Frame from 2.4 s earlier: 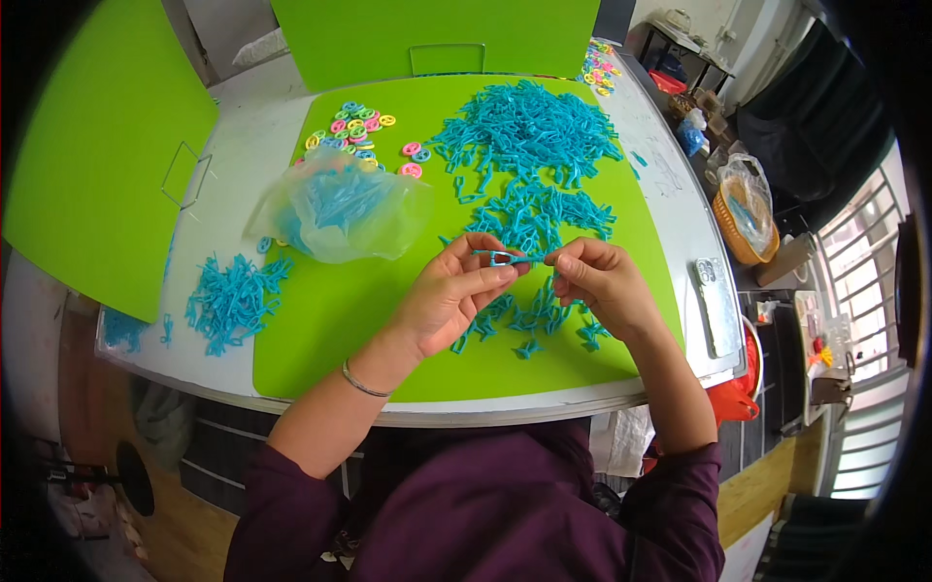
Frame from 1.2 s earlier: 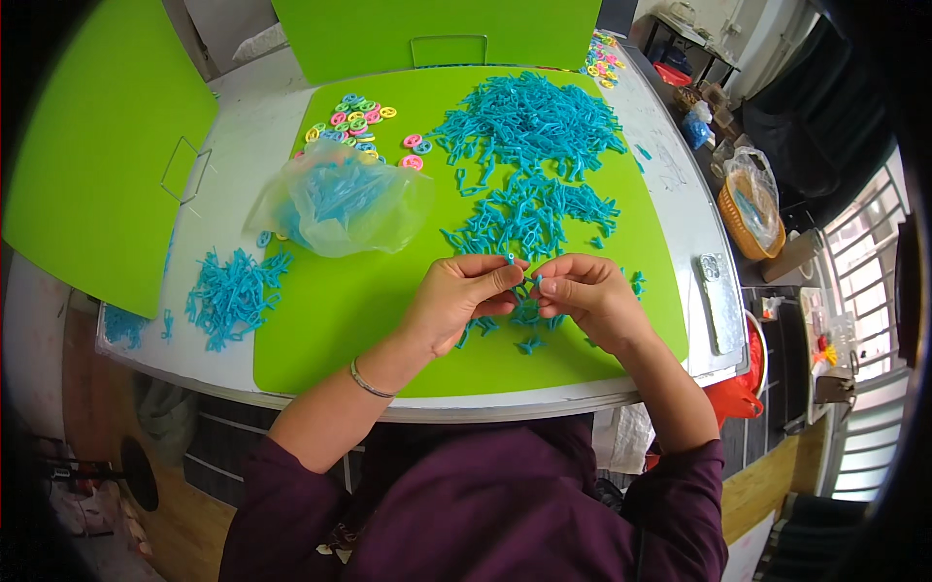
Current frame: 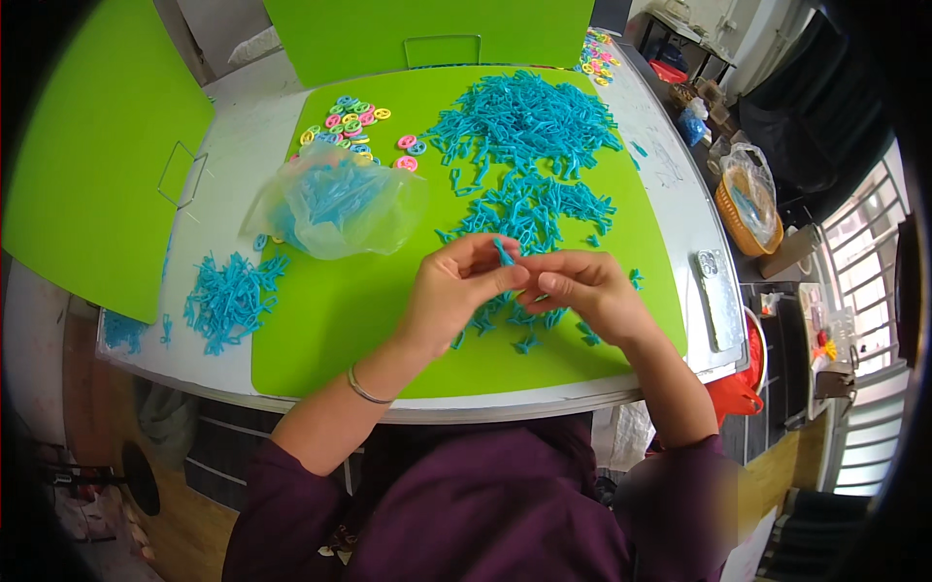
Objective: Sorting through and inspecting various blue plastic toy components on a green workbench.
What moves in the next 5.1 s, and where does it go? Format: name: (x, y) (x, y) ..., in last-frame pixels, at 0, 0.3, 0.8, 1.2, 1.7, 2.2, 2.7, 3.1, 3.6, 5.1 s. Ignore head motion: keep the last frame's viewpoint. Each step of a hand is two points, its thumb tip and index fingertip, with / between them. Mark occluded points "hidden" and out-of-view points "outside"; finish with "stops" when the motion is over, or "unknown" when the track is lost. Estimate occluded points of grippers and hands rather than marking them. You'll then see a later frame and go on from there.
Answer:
blue plastic toy clip: (504, 255) (488, 242) (507, 264) (516, 279) (521, 284) (528, 269) (465, 244) (468, 234) (468, 237) (516, 277)
left hand: (516, 273)/(517, 248) (489, 254)/(497, 235) (502, 263)/(522, 246) (510, 273)/(529, 268) (514, 279)/(535, 272) (519, 278)/(525, 263) (480, 248)/(481, 238) (485, 252)/(489, 238) (486, 255)/(489, 242) (528, 301)/(532, 289)
right hand: (550, 268)/(536, 259) (621, 234)/(618, 220) (567, 279)/(565, 267) (558, 272)/(560, 256) (555, 277)/(555, 264) (553, 265)/(547, 263) (594, 259)/(595, 248) (626, 241)/(622, 230) (597, 254)/(589, 243) (558, 270)/(543, 273)

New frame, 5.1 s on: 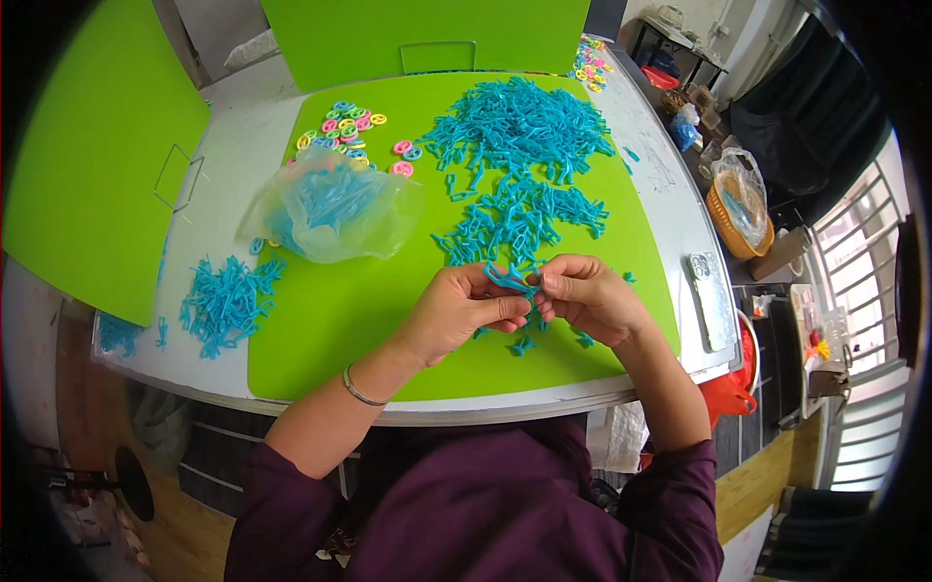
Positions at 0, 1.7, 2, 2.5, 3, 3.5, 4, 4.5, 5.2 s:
blue plastic toy clip: (510, 281) (520, 323) (518, 323) (534, 309) (529, 306) (532, 306) (525, 297) hidden hidden
left hand: (522, 304)/(526, 293) (507, 307)/(502, 303) (509, 308)/(503, 304) (521, 304)/(520, 304) (520, 295)/(505, 312) (520, 292)/(508, 311) (502, 285)/(494, 299) (206, 293)/(206, 293) (554, 244)/(549, 229)
right hand: (551, 274)/(536, 277) (534, 309)/(533, 303) (538, 306)/(537, 303) (553, 287)/(545, 286) (553, 290)/(546, 285) (551, 287)/(546, 282) (557, 274)/(548, 268) (580, 289)/(577, 277) (592, 268)/(594, 259)

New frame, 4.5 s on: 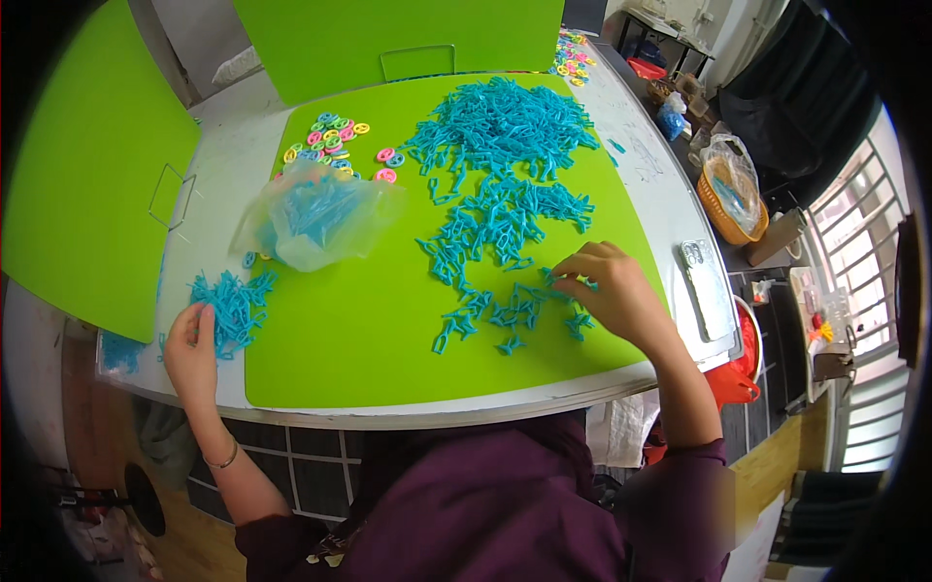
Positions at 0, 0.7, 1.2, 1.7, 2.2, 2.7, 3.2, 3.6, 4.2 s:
blue plastic toy clip: hidden hidden (508, 273) (509, 300) (531, 348) (533, 333) (474, 278) (461, 281) (479, 299)
small blue plastic pin: hidden (564, 251) (531, 272) (521, 305) hidden hidden hidden hidden hidden
left hand: (203, 308)/(202, 308) (540, 242)/(535, 227) (504, 258)/(513, 262) (508, 306)/(515, 300) (525, 334)/(540, 337) (531, 339)/(546, 343) (478, 276)/(494, 276) (489, 290)/(491, 270) (507, 313)/(508, 296)
right hand: (567, 285)/(563, 273) (579, 264)/(580, 254) (559, 282)/(557, 267) (545, 319)/(540, 310) (541, 360)/(541, 363) (545, 353)/(558, 349) (587, 332)/(579, 321) (622, 286)/(622, 277) (606, 291)/(606, 283)

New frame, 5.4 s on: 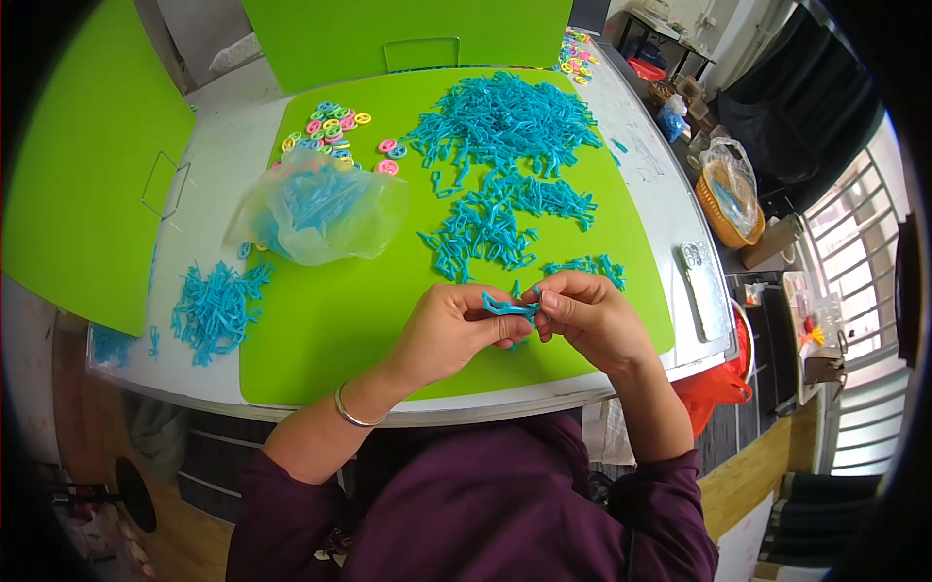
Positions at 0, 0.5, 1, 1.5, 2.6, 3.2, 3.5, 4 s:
blue plastic toy clip: (508, 307) (510, 320) (510, 317) (509, 337) (479, 264) (501, 278) (505, 281) (503, 271)
small blue plastic pin: hidden hidden hidden hidden hidden (547, 293) (522, 290) (519, 289)
left hand: (522, 326)/(524, 322) (507, 325)/(500, 317) (508, 330)/(489, 327) (511, 314)/(526, 330) (462, 253)/(482, 249) (488, 273)/(504, 267) (492, 279)/(511, 270) (499, 286)/(504, 278)
right hand: (549, 293)/(535, 296) (541, 311)/(536, 308) (533, 315)/(530, 316) (542, 332)/(541, 324) (599, 275)/(594, 266) (551, 300)/(546, 286) (535, 292)/(523, 283) (530, 294)/(521, 286)

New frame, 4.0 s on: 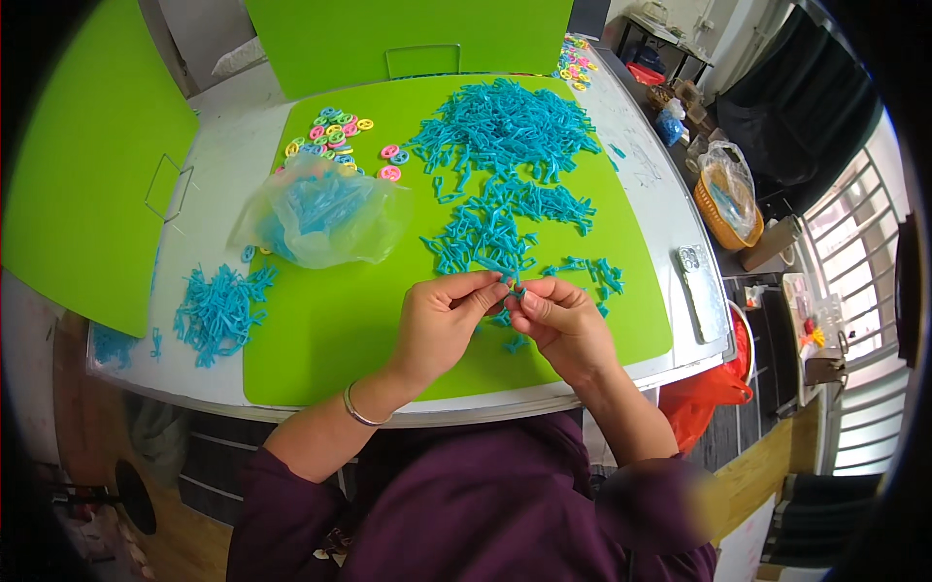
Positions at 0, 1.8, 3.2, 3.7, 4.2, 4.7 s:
blue plastic toy clip: (502, 274) (511, 280) (445, 270) (272, 343) stops
blue plastic toy clip: hidden hidden hidden hidden (504, 293) (479, 272)
left hand: (499, 288)/(503, 280) (509, 292)/(508, 268) (423, 271)/(424, 264) (405, 305)/(397, 275) (495, 287)/(495, 280) (471, 273)/(476, 260)
right hand: (529, 296)/(520, 288) (536, 308)/(543, 269) (572, 304)/(584, 281) (577, 313)/(583, 301) (584, 302)/(587, 288) (570, 276)/(575, 270)

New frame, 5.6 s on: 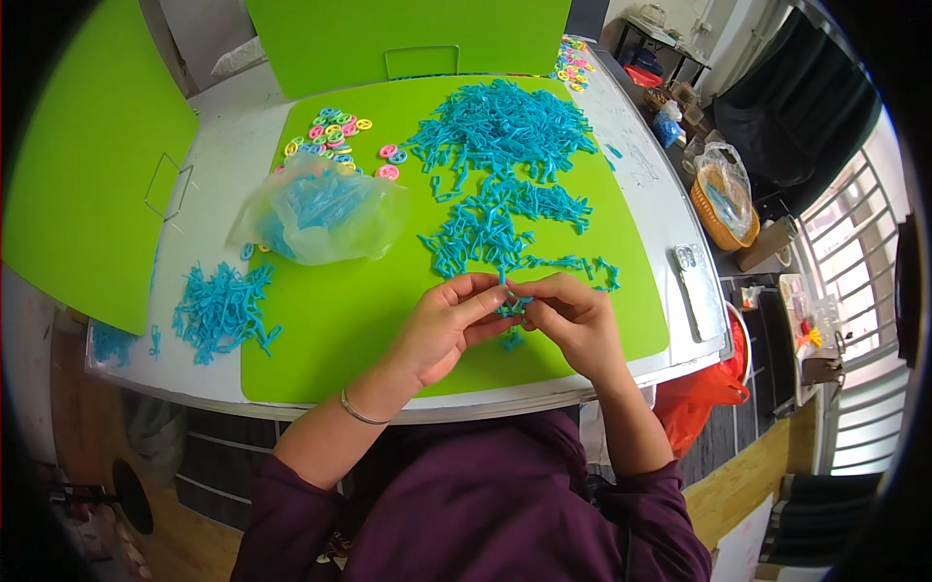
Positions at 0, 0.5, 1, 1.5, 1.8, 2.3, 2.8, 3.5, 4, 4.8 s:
blue plastic toy clip: (505, 288) (506, 291) (505, 293) (493, 278) (475, 266) (454, 255) (484, 284) (502, 295) (515, 301) (485, 312)
small blue plastic pin: hidden hidden hidden hidden hidden hidden (533, 259) (519, 281) hidden hidden
left hand: (495, 288)/(504, 281) (496, 288)/(502, 284) (496, 296)/(501, 293) (496, 284)/(506, 277) (462, 260)/(482, 253) (438, 248)/(465, 244) (473, 269)/(497, 263) (495, 291)/(518, 283) (512, 316)/(523, 299) (506, 317)/(504, 307)
right hand: (531, 305)/(523, 285) (533, 300)/(533, 285) (531, 306)/(529, 296) (524, 313)/(515, 288) (601, 272)/(595, 253) (562, 263)/(562, 250) (547, 275)/(547, 265) (542, 290)/(540, 277) (528, 319)/(532, 310) (598, 262)/(595, 253)

